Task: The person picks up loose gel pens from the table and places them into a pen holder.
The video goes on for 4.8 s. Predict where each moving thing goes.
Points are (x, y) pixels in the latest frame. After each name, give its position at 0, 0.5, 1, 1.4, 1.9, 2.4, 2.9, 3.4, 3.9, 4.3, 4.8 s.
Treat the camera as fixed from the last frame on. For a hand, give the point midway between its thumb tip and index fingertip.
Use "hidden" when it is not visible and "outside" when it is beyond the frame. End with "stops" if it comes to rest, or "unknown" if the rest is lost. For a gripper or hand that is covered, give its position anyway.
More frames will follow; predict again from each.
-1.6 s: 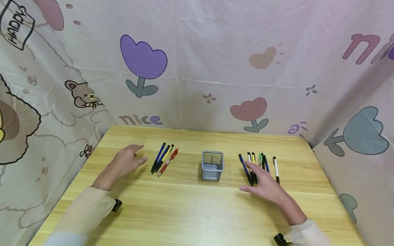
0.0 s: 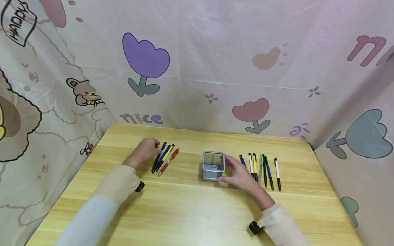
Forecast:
blue gel pen: (159, 156) (159, 156) (159, 156) (158, 156) (157, 156) (161, 152) (172, 146) (185, 145) (196, 142) (206, 146) (213, 155)
left hand: (155, 147) (156, 151) (158, 150) (157, 151) (156, 151) (163, 145) (175, 137) (187, 135) (198, 133) (208, 139) (215, 151)

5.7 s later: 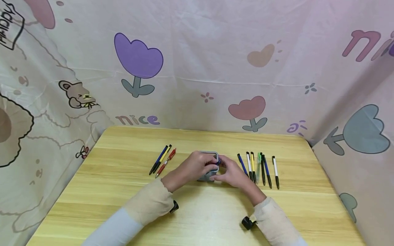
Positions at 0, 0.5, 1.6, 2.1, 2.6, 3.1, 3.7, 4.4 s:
blue gel pen: (218, 163) (218, 167) (209, 171) stops
left hand: (214, 168) (215, 171) (208, 156) (193, 145) (175, 141) (161, 145) (159, 151) (159, 155)

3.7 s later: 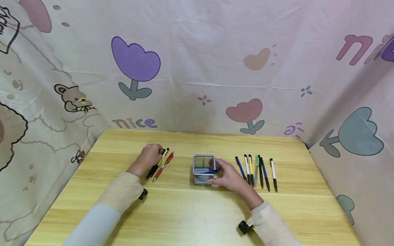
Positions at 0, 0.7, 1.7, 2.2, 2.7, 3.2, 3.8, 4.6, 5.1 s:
blue gel pen: (155, 165) (156, 164) (161, 158) (177, 151) (197, 151) (206, 160) (210, 169) (211, 172) (210, 173)
left hand: (156, 154) (156, 159) (164, 149) (179, 144) (199, 151) (209, 159) (209, 169) (209, 174) (208, 175)

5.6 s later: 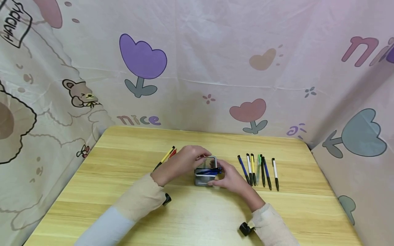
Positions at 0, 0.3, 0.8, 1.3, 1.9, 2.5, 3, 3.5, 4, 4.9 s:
yellow gel pen: (165, 158) (165, 158) (165, 158) (165, 158) (169, 152) (167, 151) (165, 152) (170, 151) (181, 144) (198, 142)
left hand: (205, 159) (194, 149) (178, 145) (168, 147) (166, 152) (164, 150) (167, 148) (173, 143) (183, 142) (199, 141)

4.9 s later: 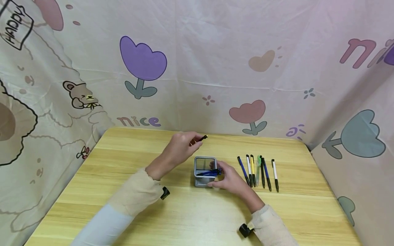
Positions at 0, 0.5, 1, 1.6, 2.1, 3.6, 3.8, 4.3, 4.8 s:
yellow gel pen: (198, 142) (203, 142) (209, 153) (212, 162) (214, 165) (215, 168) (215, 168) (208, 170) (208, 170)
left hand: (199, 142) (206, 142) (212, 151) (214, 159) (215, 166) (212, 170) (211, 170) (209, 164) (195, 150)

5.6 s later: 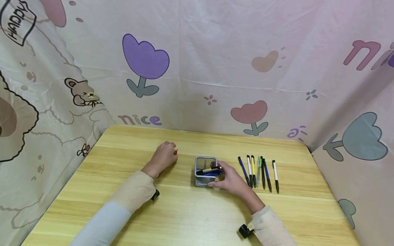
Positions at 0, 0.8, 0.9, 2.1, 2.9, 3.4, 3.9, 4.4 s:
red gel pen: (175, 152) (176, 156) (175, 156) (179, 154) (187, 149) (195, 149) (202, 151) (204, 152)
left hand: (171, 152) (166, 158) (167, 157) (177, 153) (186, 147) (196, 146) (203, 147) (207, 148)

